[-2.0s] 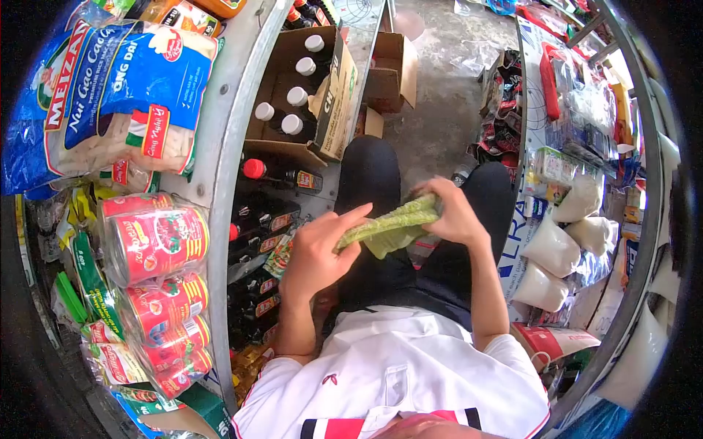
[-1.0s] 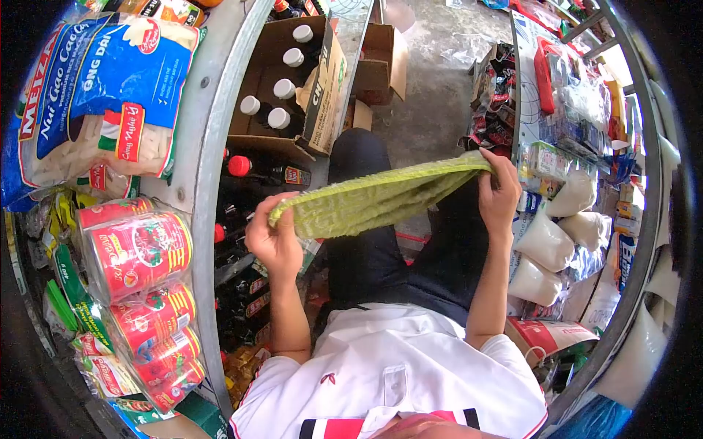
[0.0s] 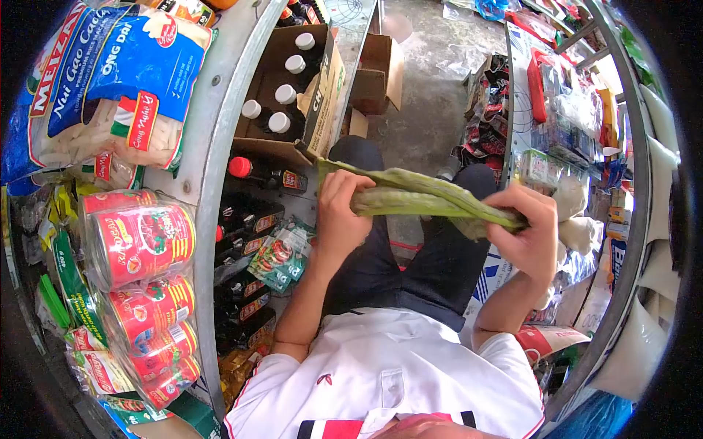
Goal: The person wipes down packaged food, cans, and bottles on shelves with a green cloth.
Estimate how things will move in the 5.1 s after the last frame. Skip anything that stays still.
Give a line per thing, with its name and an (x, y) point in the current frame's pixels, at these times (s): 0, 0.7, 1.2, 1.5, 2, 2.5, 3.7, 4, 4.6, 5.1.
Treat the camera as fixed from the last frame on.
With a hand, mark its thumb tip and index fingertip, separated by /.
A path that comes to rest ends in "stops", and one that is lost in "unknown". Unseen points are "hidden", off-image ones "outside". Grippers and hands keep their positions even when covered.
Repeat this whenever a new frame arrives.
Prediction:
green cloth: (423, 199) (448, 207) (421, 198) (400, 196) (370, 200) (379, 212) (407, 202) (403, 202) (402, 205) (371, 212)
green Dh Foods seasoning packet: (280, 259) (280, 259) (280, 259) (280, 259) (280, 259) (280, 259) (280, 259) (266, 257) (271, 262) (402, 260)
left hand: (369, 204)/(367, 184) (353, 194)/(357, 178) (307, 187)/(298, 171) (334, 179)/(329, 167) (365, 207)/(360, 181) (336, 197)/(333, 179) (293, 265)/(292, 262) (298, 278)/(310, 288) (306, 275)/(313, 271) (384, 259)/(385, 266)
right hand: (492, 224)/(491, 205) (539, 240)/(536, 220) (543, 201)/(542, 190) (476, 187)/(478, 185) (407, 210)/(386, 206) (416, 201)/(411, 194) (424, 212)/(419, 194) (420, 211)/(414, 193) (420, 216)/(411, 198) (387, 245)/(374, 207)

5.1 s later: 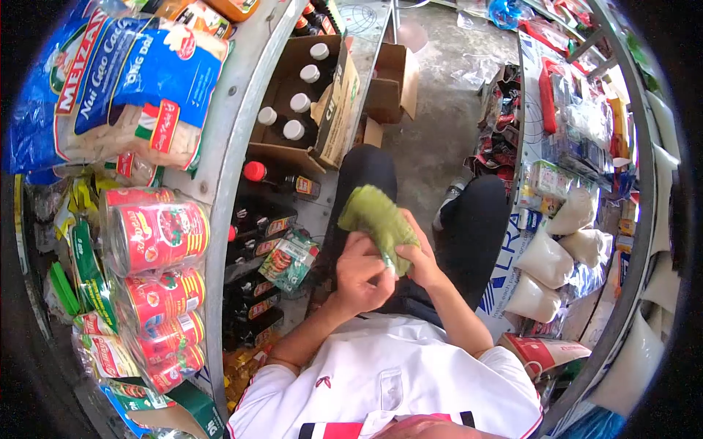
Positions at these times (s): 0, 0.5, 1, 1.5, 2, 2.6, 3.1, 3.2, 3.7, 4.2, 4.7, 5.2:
green cloth: (379, 219) (405, 208) (412, 209) (381, 178) (369, 196) (379, 173) (378, 198) (376, 181) (379, 205) (393, 197) (408, 175) (418, 227)
green Dh Foods seasoning packet: (387, 259) (396, 211) (371, 192) (368, 180) (366, 168) hidden hidden hidden (368, 172) (366, 181) (389, 197) (412, 198)
left hand: (388, 265)/(389, 272) (373, 225)/(376, 200) (354, 182)/(381, 181) (349, 181)/(382, 169) (349, 186)/(373, 176) (351, 183)/(377, 173) unknown
right hand: (393, 251)/(382, 214) (397, 217)/(395, 197) (391, 242)/(390, 197) (353, 219)/(336, 173) (358, 226)/(350, 180) (355, 206)/(350, 164) (355, 241)/(345, 196) (347, 226)/(340, 182) (352, 241)/(348, 200) (370, 231)/(369, 199) (418, 170)/(413, 150) (407, 216)/(405, 182)

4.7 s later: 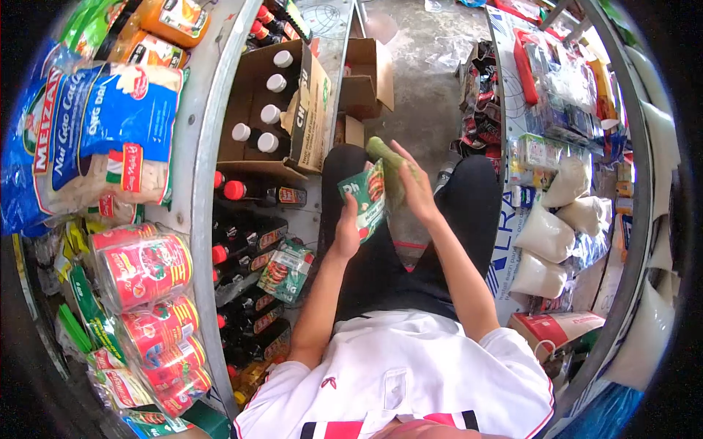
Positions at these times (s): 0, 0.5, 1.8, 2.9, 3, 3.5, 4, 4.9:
green cloth: (389, 170) (404, 223) (367, 171) (359, 191) (353, 183) (343, 180) (355, 210) (345, 164)
green Dh Foods seasoning packet: (365, 199) (368, 196) (340, 207) (330, 181) (332, 181) (338, 183) (345, 185) (340, 212)
left hand: (345, 190)/(369, 175) (343, 178)/(320, 156) (318, 185)/(361, 173) (319, 190)/(346, 177) (321, 187)/(347, 174) (318, 189)/(354, 174) (316, 189)/(361, 176) (321, 193)/(354, 178)
right hand: (398, 163)/(390, 143) (390, 213)/(385, 178) (345, 210)/(334, 178) (341, 235)/(318, 197) (339, 224)/(322, 183) (333, 215)/(316, 186) (348, 247)/(331, 216) (339, 191)/(326, 163)

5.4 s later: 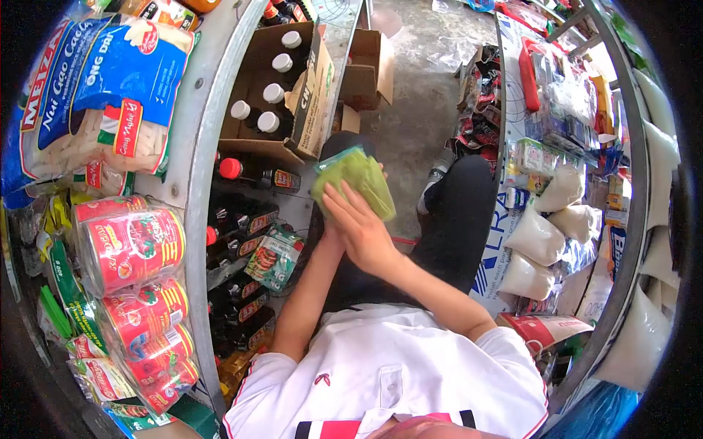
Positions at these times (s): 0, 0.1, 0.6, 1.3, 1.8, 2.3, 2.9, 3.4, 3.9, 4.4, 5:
green cloth: (356, 185) (348, 163) (399, 167) (408, 181) (357, 202) (352, 197) (387, 173) (391, 191) (383, 234) (375, 215) hidden
green Dh Foods seasoning packet: (338, 160) (341, 165) (357, 189) (377, 175) (341, 176) (335, 174) (354, 196) (359, 193) (368, 189) (137, 435) (154, 432)
left hand: (322, 177)/(361, 162) (323, 177)/(359, 163) (323, 176)/(362, 163) (327, 189)/(336, 163) (305, 177)/(370, 166) (303, 173)/(358, 160) (324, 176)/(360, 173) (333, 181)/(363, 178) (324, 185)/(366, 181) (316, 191)/(370, 189) (308, 199)/(352, 189)
right hand: (344, 226)/(329, 193) (339, 201)/(325, 170) (424, 169)/(418, 150) (388, 204)/(404, 178) (332, 249)/(315, 225) (338, 223)/(324, 185) (385, 181)/(385, 158) (389, 188)/(375, 180) (376, 170)/(383, 167) unknown

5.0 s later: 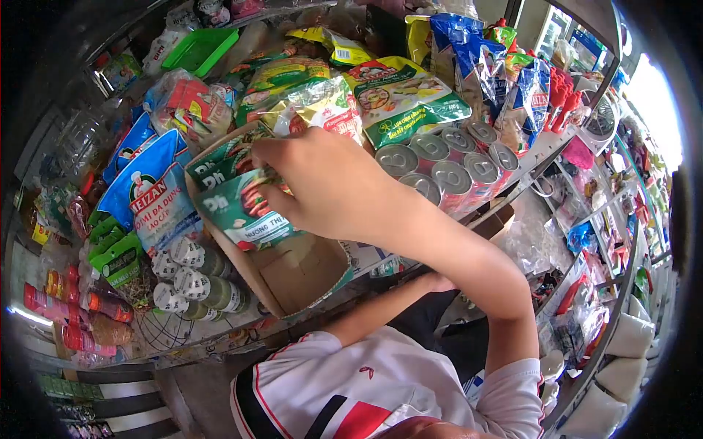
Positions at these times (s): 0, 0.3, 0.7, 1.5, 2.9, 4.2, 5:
green cloth: hidden hidden hidden (483, 280) (484, 292) (496, 279) (485, 253)
green Dh Foods seasoning packet: (248, 210) (251, 206) (249, 211) (256, 195) stops
green Dh Foods seasoning packet: (388, 266) (388, 266) (388, 266) (388, 266) (396, 254) (483, 268) (463, 268)
left hand: (466, 247)/(486, 262) (479, 244)/(498, 259) (480, 251)/(496, 267) (474, 271)/(480, 274) (389, 266)/(383, 265) (486, 285)/(495, 257) (470, 245)/(482, 255)
right hand: (276, 189)/(271, 170) (269, 177)/(264, 164) (260, 176)/(250, 167) (525, 247)/(532, 234) (492, 295)/(489, 289) (505, 279)/(493, 273) (474, 268)/(496, 246)

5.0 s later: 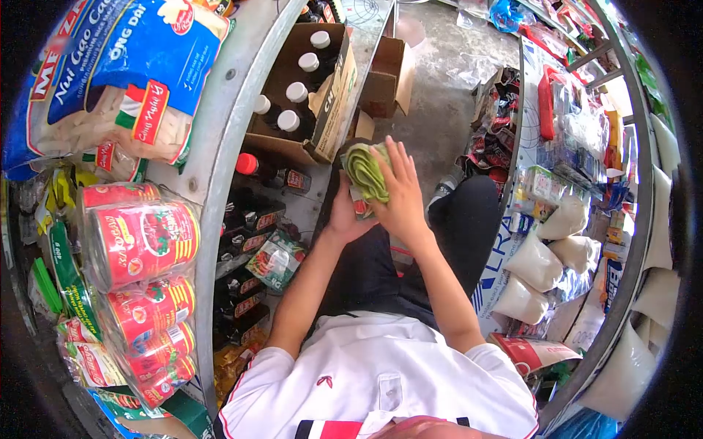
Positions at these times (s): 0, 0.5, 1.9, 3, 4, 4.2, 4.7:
green cloth: (366, 172) (357, 161) (354, 191) (358, 190) (371, 179) (413, 182) (426, 205)
green Dh Foods seasoning packet: (361, 200) (364, 201) (374, 155) (387, 161) (349, 170) (379, 193) (402, 185)
left hand: (343, 171)/(374, 162) (344, 173)/(377, 163) (348, 177)/(385, 162) (350, 164)/(393, 164) (350, 180)/(376, 173) (365, 184)/(391, 187) (384, 185)/(375, 171)
right hand: (368, 201)/(372, 153) (367, 190)/(362, 143) (352, 242)/(348, 202) (392, 426)/(382, 382) (384, 186)/(381, 147) (415, 191)/(413, 168) (413, 206)/(419, 184)

